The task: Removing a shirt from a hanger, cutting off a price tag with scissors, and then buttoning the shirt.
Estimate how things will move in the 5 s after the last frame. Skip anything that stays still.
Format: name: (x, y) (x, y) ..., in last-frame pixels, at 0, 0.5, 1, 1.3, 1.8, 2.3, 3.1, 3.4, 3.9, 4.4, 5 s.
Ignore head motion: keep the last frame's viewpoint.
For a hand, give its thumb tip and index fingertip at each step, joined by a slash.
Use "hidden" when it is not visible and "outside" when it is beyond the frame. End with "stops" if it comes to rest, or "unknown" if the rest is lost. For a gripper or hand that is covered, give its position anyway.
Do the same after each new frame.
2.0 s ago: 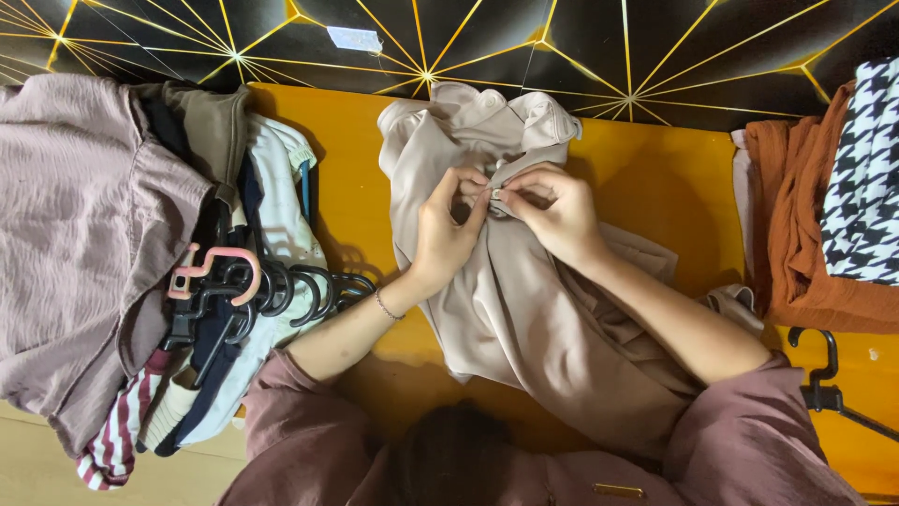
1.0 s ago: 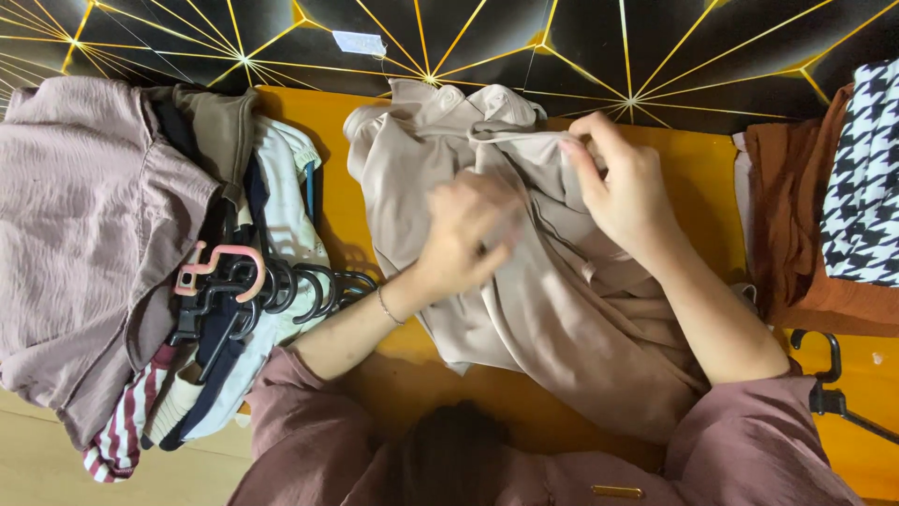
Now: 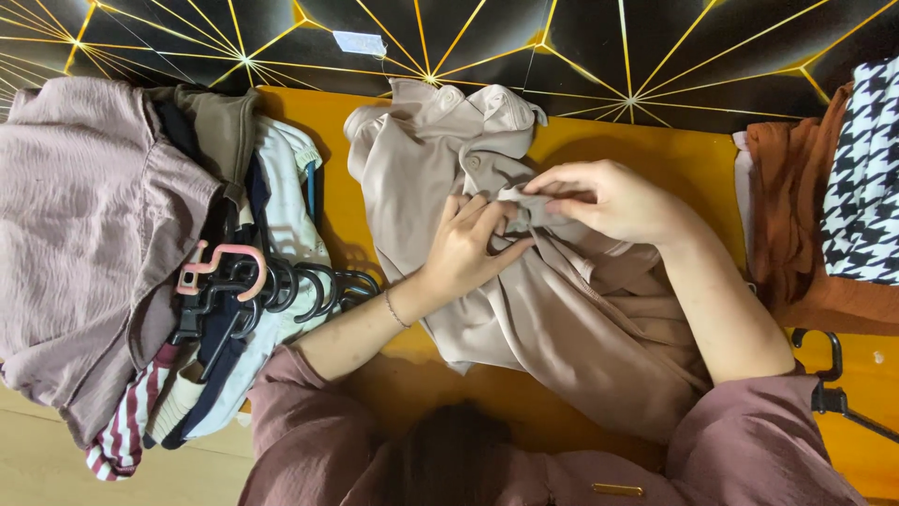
left hand: (527, 245)/(513, 217) (522, 242)/(511, 225) (520, 236)/(511, 220) (514, 222)/(508, 211) (514, 217)/(510, 208) (514, 216)/(512, 206) (513, 216)/(514, 208) (514, 215)/(514, 205) (510, 224)/(506, 211) stops
right hand: (547, 207)/(526, 189) (533, 219)/(511, 202) (552, 184)/(550, 169) (537, 190)/(534, 157) (525, 211)/(521, 177) (527, 211)/(520, 176) (524, 208)/(524, 187) (531, 203)/(533, 147) (520, 229)/(512, 185) (530, 207)/(529, 176) (532, 206)/(531, 174)

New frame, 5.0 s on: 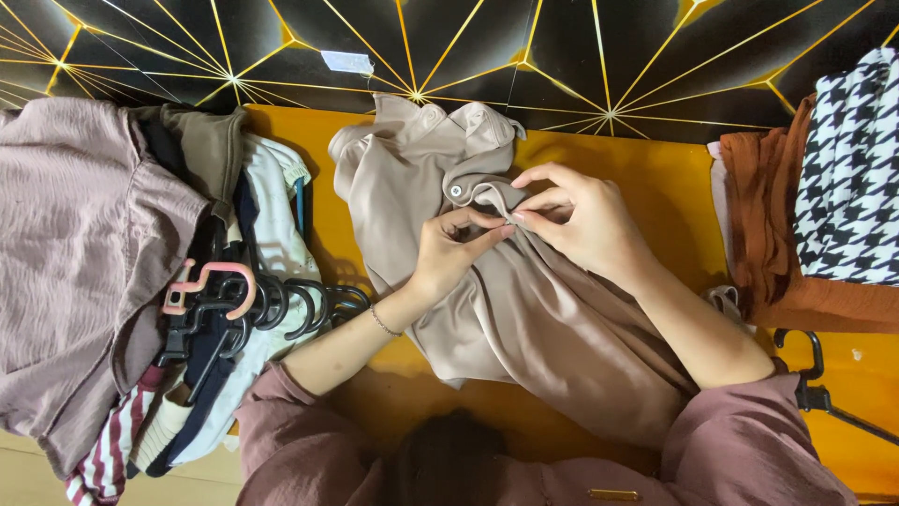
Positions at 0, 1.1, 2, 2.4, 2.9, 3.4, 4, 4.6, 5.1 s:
left hand: (505, 233)/(503, 227) (501, 230)/(497, 222) (498, 235)/(501, 211) (514, 237)/(508, 223) (509, 239)/(503, 227) (501, 229)/(490, 208) (498, 230)/(483, 198) (499, 233)/(478, 199) (497, 235)/(477, 210)
right hand: (521, 216)/(520, 185) (514, 226)/(515, 202) (532, 218)/(532, 206) (535, 231)/(541, 219) (521, 241)/(522, 234) (522, 227)/(523, 220) (513, 233)/(515, 220) (513, 235)/(515, 223) (515, 235)/(523, 225)

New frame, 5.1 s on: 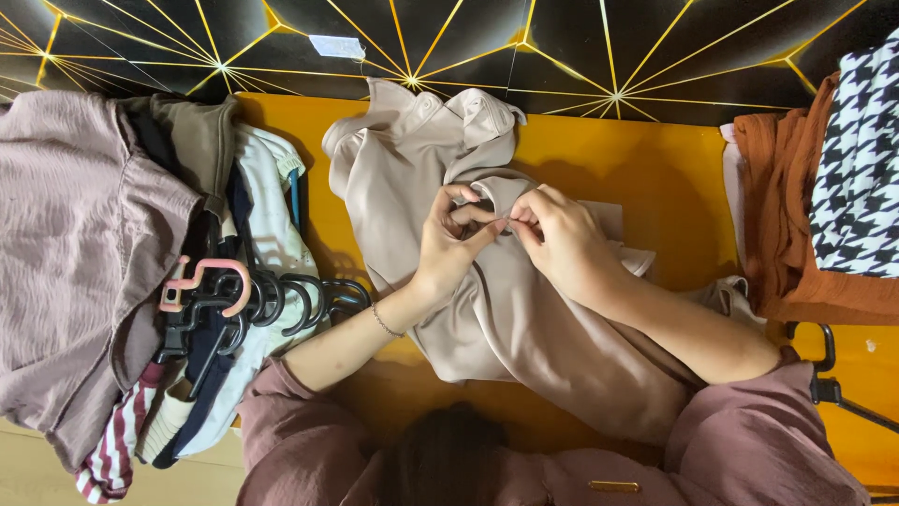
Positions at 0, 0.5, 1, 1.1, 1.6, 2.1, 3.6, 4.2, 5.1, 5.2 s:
left hand: (497, 224)/(475, 200) (495, 225)/(465, 208) (496, 222)/(468, 207) (496, 224)/(471, 208) (472, 199)/(449, 181) (493, 312)/(473, 236) (443, 204)/(426, 189) (514, 245)/(517, 224) (526, 244)/(525, 235) (528, 242)/(523, 234)
right hand: (514, 225)/(522, 215) (527, 219)/(522, 215) (513, 219)/(513, 212) (513, 218)/(513, 216) (531, 234)/(533, 222) (584, 206)/(597, 204) (585, 222)/(571, 191) (548, 243)/(540, 221) (552, 249)/(557, 232) (554, 244)/(560, 230)

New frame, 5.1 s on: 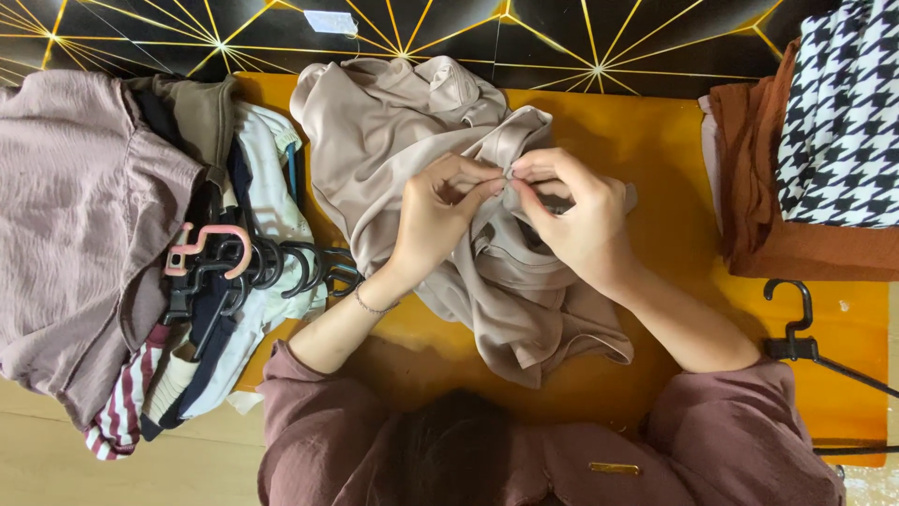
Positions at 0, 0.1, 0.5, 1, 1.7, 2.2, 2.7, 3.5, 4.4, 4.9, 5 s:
left hand: (496, 186)/(495, 177) (499, 184)/(494, 177) (489, 182)/(490, 178) (490, 185)/(494, 180) (486, 181)/(487, 183) (489, 183)/(483, 186) (485, 179)/(460, 176) (487, 174)/(467, 156) (408, 144)/(414, 129) (435, 280)/(448, 280) (428, 271)/(453, 259)
right hand: (517, 183)/(519, 164) (519, 179)/(522, 161) (525, 176)/(525, 166) (522, 180)/(521, 167) (501, 185)/(511, 166) (503, 186)/(512, 170) (499, 185)/(500, 169) (510, 173)/(506, 160) (558, 160)/(567, 134) (587, 135)/(579, 134) (610, 110)/(604, 95)

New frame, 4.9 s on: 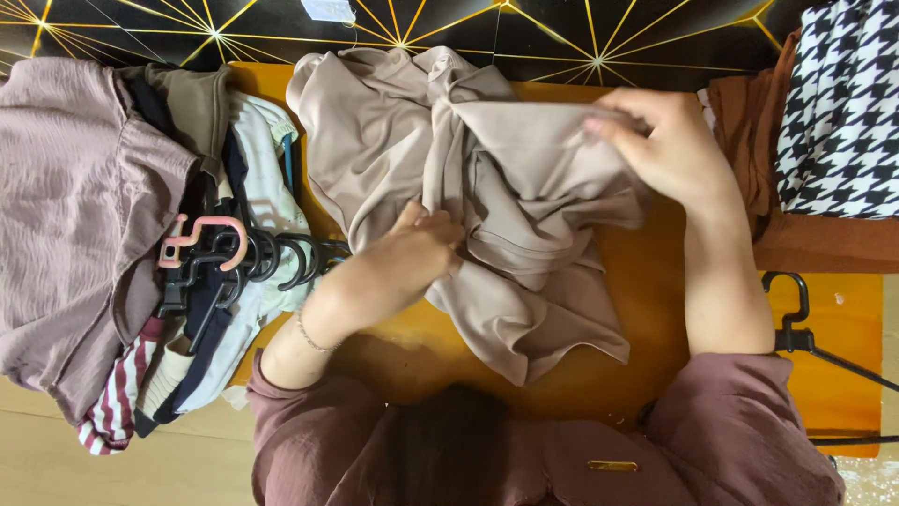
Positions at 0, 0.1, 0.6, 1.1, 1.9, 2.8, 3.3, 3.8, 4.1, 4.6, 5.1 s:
beige satin button-up shirt: (471, 201) (475, 197) (487, 186) (487, 189) (462, 192) (455, 199) (450, 195) stops
left hand: (434, 273)/(448, 274) (428, 264)/(454, 252) (316, 142)/(322, 119) (442, 253)/(473, 230) (405, 201)/(418, 171) (436, 199)/(448, 168) (477, 243)/(471, 211) (476, 206)/(490, 176) (504, 200)/(493, 157) (502, 184)/(474, 159) (488, 174)/(476, 170)
right hand: (590, 127)/(583, 126) (614, 101)/(608, 86) (699, 51)/(695, 42) (683, 59)/(684, 45) (618, 158)/(613, 151) (505, 210)/(508, 208) (511, 184)/(513, 182) (519, 177)/(501, 164) (514, 183)/(507, 156) (518, 178)/(515, 161) (507, 192)/(506, 179)

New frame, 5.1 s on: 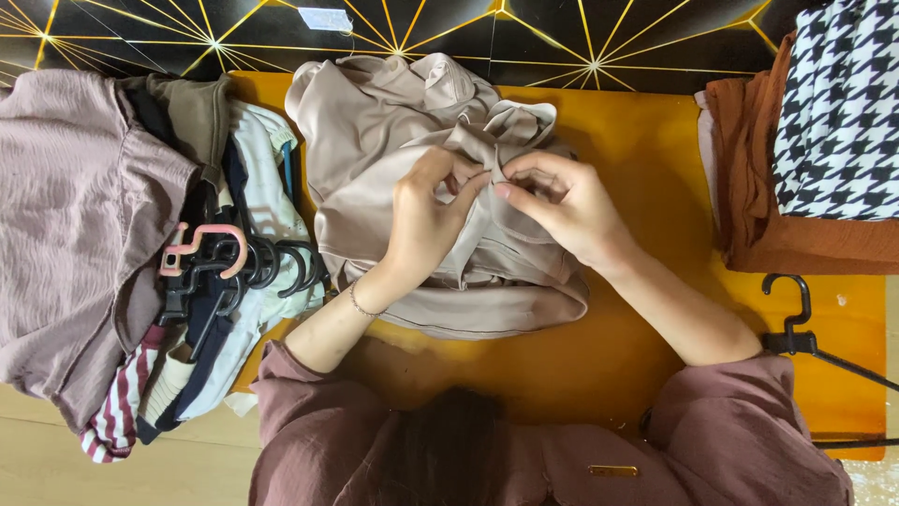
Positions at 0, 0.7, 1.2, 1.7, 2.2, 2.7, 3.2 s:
left hand: (484, 178)/(472, 174) (486, 180)/(486, 173) (483, 175)/(488, 170) (489, 167)/(487, 159) stops
right hand: (503, 195)/(502, 182) (508, 187)/(511, 175) (501, 187)/(506, 173) (506, 182)/(508, 172) (499, 171)/(498, 153) (496, 173)/(499, 157) (499, 175)/(501, 162)

